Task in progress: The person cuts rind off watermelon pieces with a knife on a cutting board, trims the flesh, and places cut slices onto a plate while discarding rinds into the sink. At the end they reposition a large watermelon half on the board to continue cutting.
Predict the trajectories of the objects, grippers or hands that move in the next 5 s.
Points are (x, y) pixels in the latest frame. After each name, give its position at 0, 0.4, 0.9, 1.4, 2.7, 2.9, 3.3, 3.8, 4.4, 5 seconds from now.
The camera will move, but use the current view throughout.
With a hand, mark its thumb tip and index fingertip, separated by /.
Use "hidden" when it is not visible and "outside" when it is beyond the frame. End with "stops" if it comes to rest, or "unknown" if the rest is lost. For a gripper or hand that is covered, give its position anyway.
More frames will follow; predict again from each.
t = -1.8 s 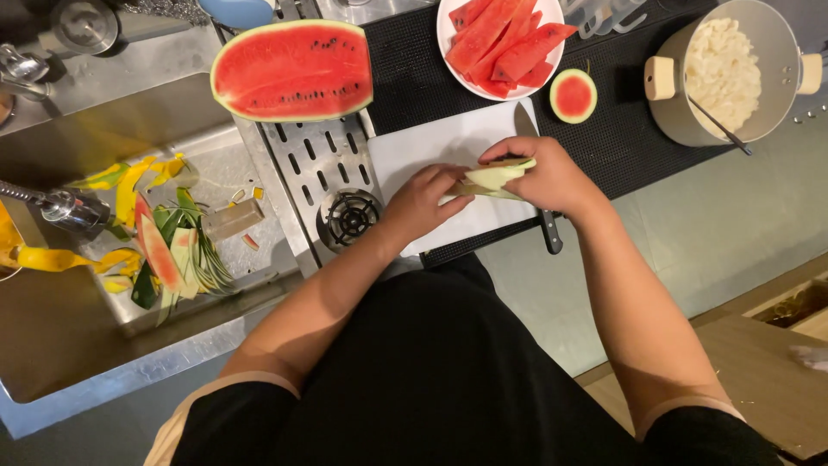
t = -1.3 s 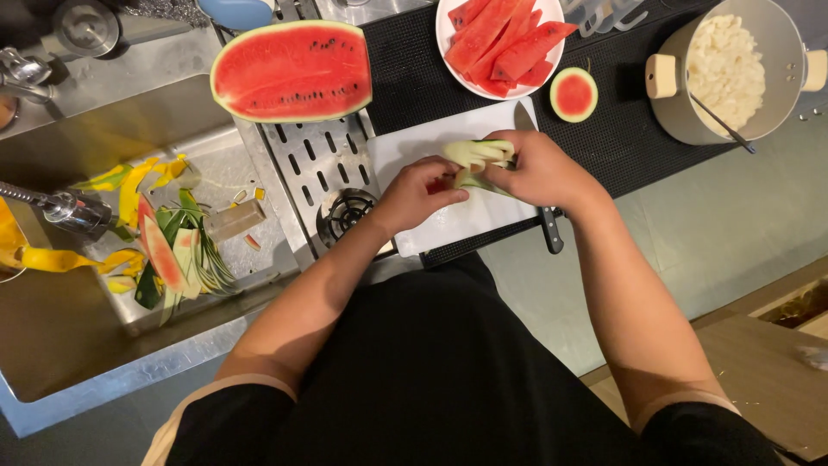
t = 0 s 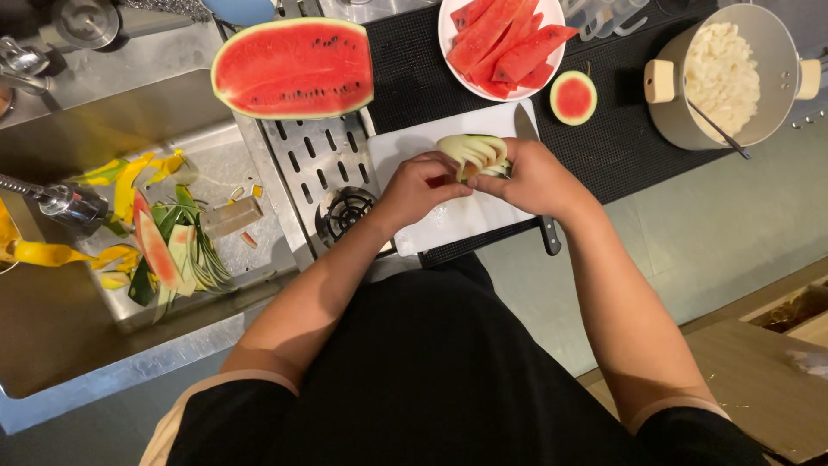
fringed watermelon rind strip: (472, 157) (471, 155) (474, 160) (478, 152) (486, 185) (488, 191) (496, 189) (482, 182) (490, 168) (433, 153)
left hand: (466, 194)/(456, 182) (469, 196)/(462, 181) (467, 190)/(462, 180) (466, 189)/(464, 179) (467, 200)/(466, 184) (461, 212)/(462, 184) (460, 207)/(470, 182) (459, 204)/(461, 179) (461, 195)/(468, 160) (455, 194)/(447, 174)
right hand: (474, 184)/(471, 163) (473, 185)/(471, 159) (475, 189)/(477, 168) (475, 182)/(472, 154) (478, 203)/(486, 183) (488, 207)/(488, 185) (486, 210)/(488, 171) (536, 203)/(539, 168) (421, 440)/(398, 442) unknown

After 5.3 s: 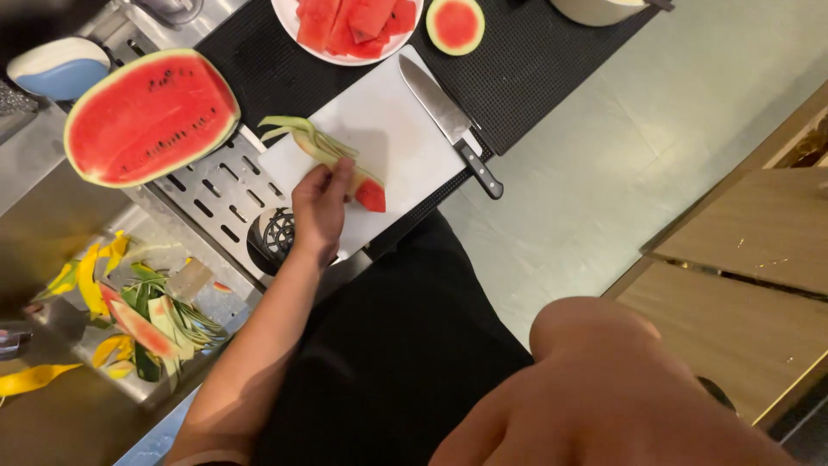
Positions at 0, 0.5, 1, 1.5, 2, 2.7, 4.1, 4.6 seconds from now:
fringed watermelon rind strip: (323, 151) (311, 168) (310, 168) (314, 160) (295, 178) (134, 355) (171, 283) (309, 182)
black-handled kitchen knife: (452, 126) (453, 120) (384, 185) (384, 194) (400, 169) (364, 159) (364, 159) (433, 144)
small red watermelon tip: hidden hidden hidden (367, 148) (367, 148) (317, 162) hidden hidden
left hand: (342, 163)/(353, 171) (320, 153)/(339, 160) (341, 152)/(345, 146) (350, 144)/(355, 146) (277, 179)/(292, 179) (103, 384)/(115, 369) (134, 302)/(140, 289) (342, 179)/(332, 165)
right hand: (568, 461)/(539, 455) (466, 175)/(476, 140) (418, 219)/(424, 203) (414, 227)/(418, 214) (440, 215)/(431, 204) (360, 168)/(343, 139) outside/(345, 409) (454, 188)/(457, 162)

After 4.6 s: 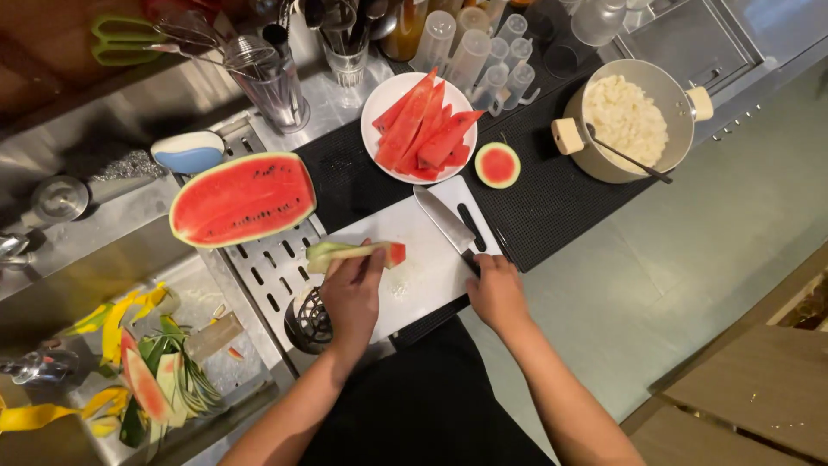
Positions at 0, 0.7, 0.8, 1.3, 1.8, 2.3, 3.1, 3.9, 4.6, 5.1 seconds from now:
fringed watermelon rind strip: (352, 252) (368, 227) (367, 228) (365, 235) (334, 252) (112, 376) (93, 456) stops
black-handled kitchen knife: (458, 239) (421, 267) (422, 272) (412, 269) (436, 245) (435, 215) (437, 241) stops
watermelon end piece: (497, 166) (497, 166) (497, 166) (497, 166) (497, 166) (497, 166) (497, 166) (497, 166) (475, 173) (470, 174)
left hand: (384, 253)/(377, 241) (403, 228)/(397, 220) (400, 229)/(395, 221) (400, 234)/(393, 227) (353, 254)/(348, 244) (76, 384)/(84, 383) (385, 340)/(382, 339) (402, 332)/(400, 328) (187, 441)/outside (208, 412)/(179, 406)
right hand: (471, 279)/(475, 257) (444, 295)/(442, 282) (441, 300)/(435, 291) (429, 295)/(427, 285) (458, 282)/(442, 281) (437, 253)/(442, 233) (384, 238)/(397, 230) (518, 258)/(521, 251) (468, 198)/(490, 142) (450, 201)/(489, 156)

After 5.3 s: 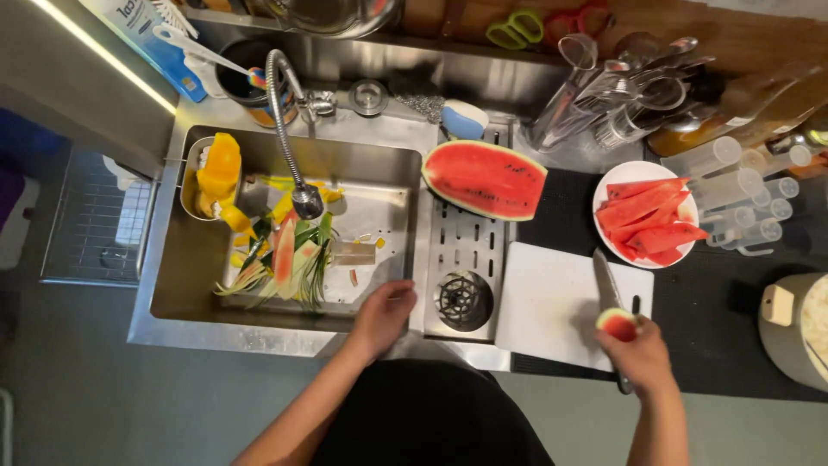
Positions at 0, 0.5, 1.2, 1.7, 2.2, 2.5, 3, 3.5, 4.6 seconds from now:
black-handled kitchen knife: (609, 298) (609, 298) (650, 342) (737, 339) (710, 341) (710, 344) (713, 350) (764, 382) (805, 411)
watermelon end piece: (617, 326) (371, 291) (495, 306) (569, 312) (582, 318) (581, 320) (589, 327) (580, 335) (579, 329)
left hand: (416, 300)/(413, 288) (356, 268)/(377, 261) (487, 303)/(493, 291) (562, 309)/(556, 300) (569, 316)/(567, 310) (570, 317)/(566, 313) (574, 327)/(569, 312) (584, 330)/(582, 313) (572, 340)/(556, 313)
right hand: (593, 335)/(639, 318) (533, 337)/(554, 311) (639, 387)/(656, 380) (609, 385)/(613, 380) (596, 383)/(609, 390) (593, 374)/(604, 383) (595, 368)/(603, 367) (625, 378)/(633, 390) (610, 392)/(612, 371)

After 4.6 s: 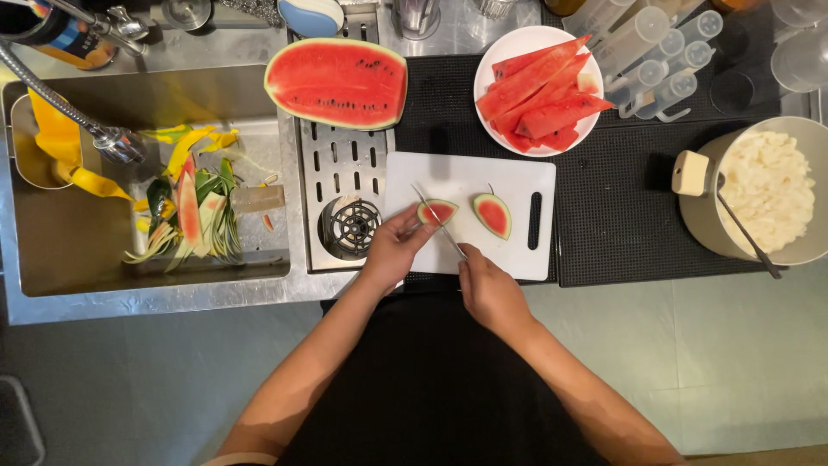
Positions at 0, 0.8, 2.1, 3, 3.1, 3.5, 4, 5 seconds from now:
black-handled kitchen knife: (446, 233) (455, 230) (485, 214) (441, 218) (453, 210) (451, 211) (448, 219) (435, 211)
watermelon end piece: (437, 212) (435, 210) (443, 218) (428, 230) (426, 228) (424, 209) (415, 220) (424, 201)
left hand: (430, 226)/(420, 204) (427, 221)/(418, 203) (440, 233)/(432, 208) (433, 238)/(423, 219) (430, 236)/(422, 220) (420, 215)/(418, 193) (410, 226)/(411, 208) (423, 217)/(417, 210)
right hand: (460, 266)/(462, 245) (463, 253)/(470, 235) (485, 241)/(483, 236) (460, 248)/(464, 242) (461, 237)/(471, 237) (464, 237)/(473, 232) (459, 247)/(467, 239) (449, 245)/(456, 233)

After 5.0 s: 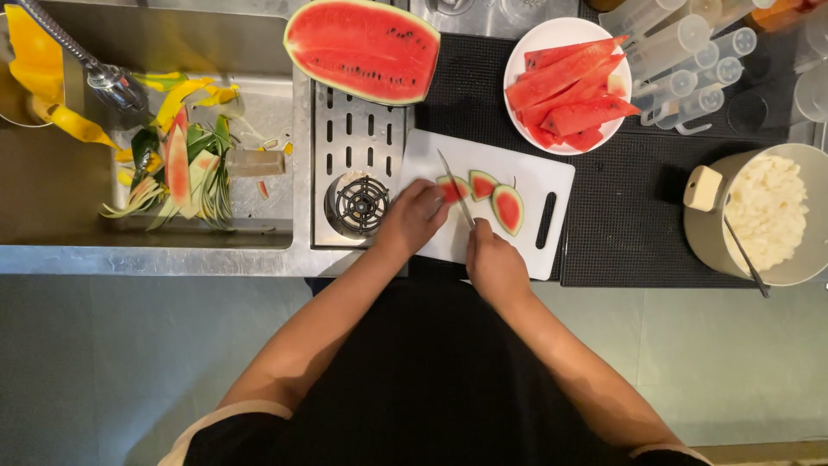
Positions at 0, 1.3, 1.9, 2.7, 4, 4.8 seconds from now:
black-handled kitchen knife: (461, 201) (481, 212) (479, 217) (448, 206) (555, 258) (565, 258)
watermelon end piece: (450, 189) (462, 187) (469, 191) (450, 204) (530, 269) (446, 210)
left hand: (447, 205)/(441, 197) (459, 200)/(457, 188) (461, 198)/(460, 192) (448, 217)/(447, 203) outside (447, 229)/(433, 188)
right hand: (472, 237)/(479, 225) (480, 214)/(480, 234) (477, 218)/(479, 238) (465, 246)/(468, 236) (553, 281)/(558, 287) (564, 281)/(569, 293)

